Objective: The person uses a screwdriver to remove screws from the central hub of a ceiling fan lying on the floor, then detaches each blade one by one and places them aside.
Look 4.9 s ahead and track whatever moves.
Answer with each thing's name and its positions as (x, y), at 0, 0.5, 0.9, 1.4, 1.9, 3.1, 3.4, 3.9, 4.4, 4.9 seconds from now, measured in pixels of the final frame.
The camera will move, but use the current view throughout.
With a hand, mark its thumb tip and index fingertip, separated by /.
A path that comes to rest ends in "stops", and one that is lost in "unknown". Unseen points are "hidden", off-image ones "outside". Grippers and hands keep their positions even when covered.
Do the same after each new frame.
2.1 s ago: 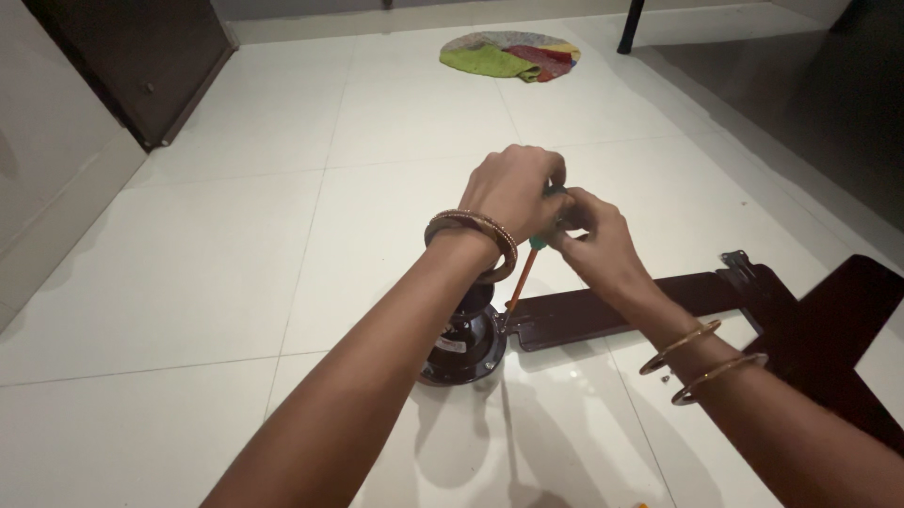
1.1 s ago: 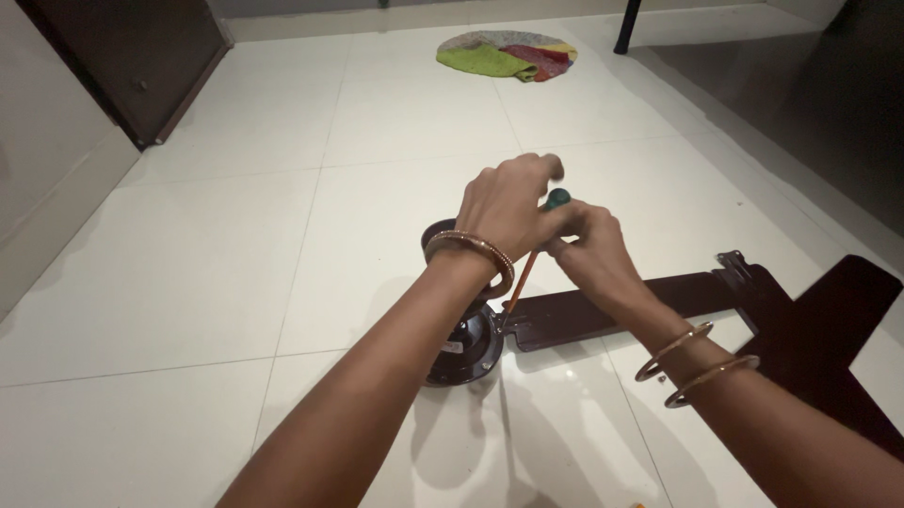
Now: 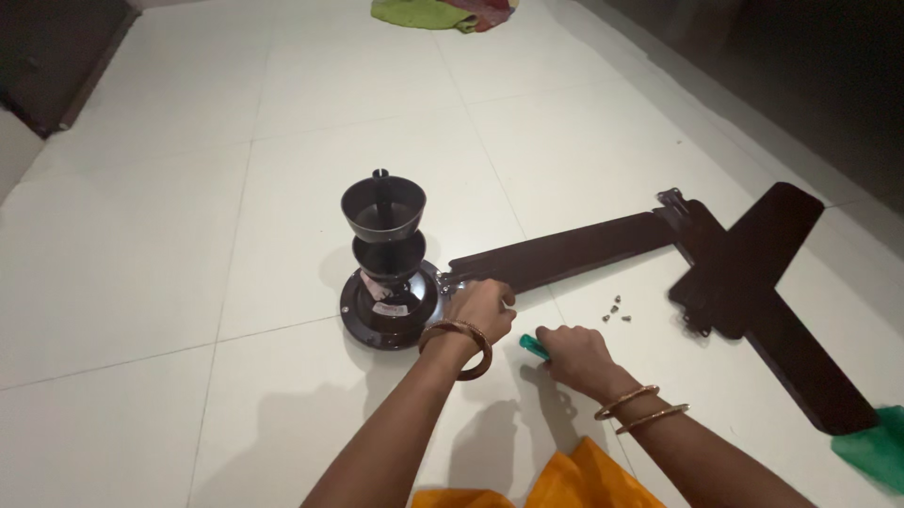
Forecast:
small metal screw: (439, 287) (439, 287) (439, 287) hidden hidden (428, 277) (428, 277) (428, 276) (490, 286) (553, 297)
left hand: (510, 315)/(511, 304) (429, 327)/(434, 322) (421, 347)/(430, 314) (428, 324)/(431, 307) (429, 331)/(429, 316) (427, 328)/(428, 312) (424, 334)/(424, 314) (423, 338)/(425, 314) (424, 334)/(426, 314) (436, 331)/(431, 314)
right hand: (550, 357)/(551, 349) (536, 340)/(539, 325) (473, 304)/(470, 300) (440, 298)/(448, 294) (439, 295)/(440, 291) (450, 283)/(450, 280) (442, 288)/(443, 284) (448, 288)/(445, 279) (443, 285)/(444, 281) (563, 305)/(562, 301)

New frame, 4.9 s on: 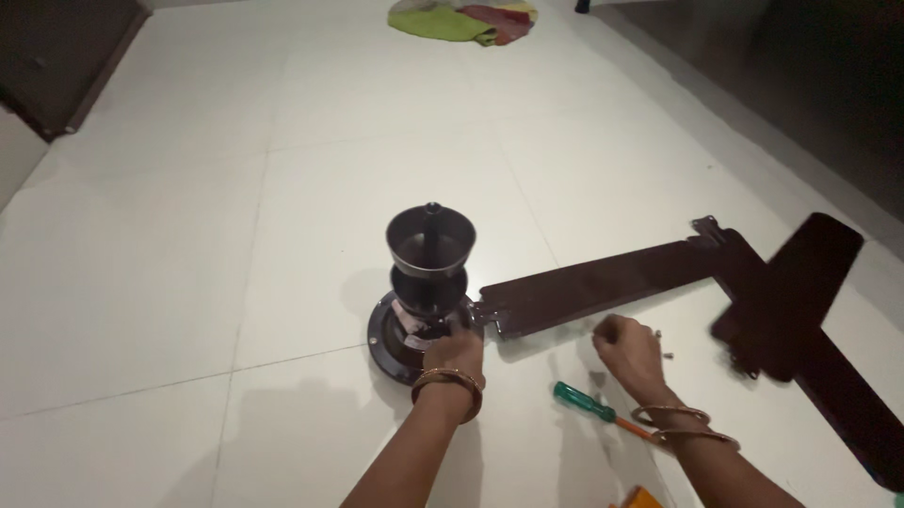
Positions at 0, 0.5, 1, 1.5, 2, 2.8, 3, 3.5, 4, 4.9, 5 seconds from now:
screwdriver with green handle and orange shaft: (624, 422) (624, 422) (624, 422) (623, 397) (572, 249) (516, 228) (515, 231) (512, 230) (507, 230) stops
small metal screw: (599, 339) (644, 367) hidden hidden hidden hidden hidden hidden hidden hidden hidden
left hand: (469, 370)/(463, 350) (497, 358)/(497, 349) (483, 366)/(481, 359) (478, 373)/(482, 363) (556, 218)/(574, 156) (530, 168)/(538, 149) (531, 167)/(539, 154) (530, 167)/(541, 155) (520, 178)/(539, 156) (540, 170)/(513, 159) (544, 171)/(514, 158)
right hand: (600, 341)/(598, 336) (646, 373)/(640, 371) (600, 383)/(607, 366) (602, 398)/(608, 385) (557, 216)/(564, 191) (512, 203)/(518, 183) (514, 204)/(522, 185) (519, 207)/(524, 182) (502, 206)/(512, 194) (506, 210)/(515, 198) (507, 209)/(516, 201)

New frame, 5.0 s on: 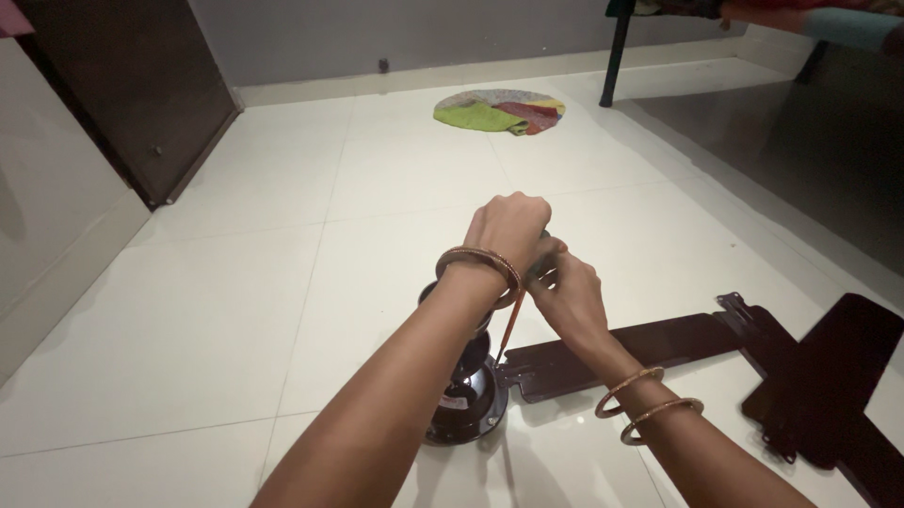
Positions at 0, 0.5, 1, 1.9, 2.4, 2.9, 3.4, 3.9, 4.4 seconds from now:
screwdriver with green handle and orange shaft: (523, 294) (524, 293) (523, 295) (527, 298) (557, 285) (684, 450) (685, 499) (656, 439) (656, 439)
left hand: (557, 245)/(532, 234) (533, 243)/(547, 226) (552, 248)/(535, 238) (562, 256)/(541, 241) (580, 242)/(540, 236) (576, 343)/(570, 341) (521, 402)/(522, 396) (482, 433)/(491, 399) (477, 436)/(488, 386)
right hand: (527, 277)/(536, 270) (527, 277)/(531, 253) (523, 281)/(532, 271) (529, 285)/(536, 272) (554, 262)/(565, 262) (629, 413)/(636, 410) (621, 478)/(623, 470) (567, 386)/(567, 381) (514, 363)/(511, 367)

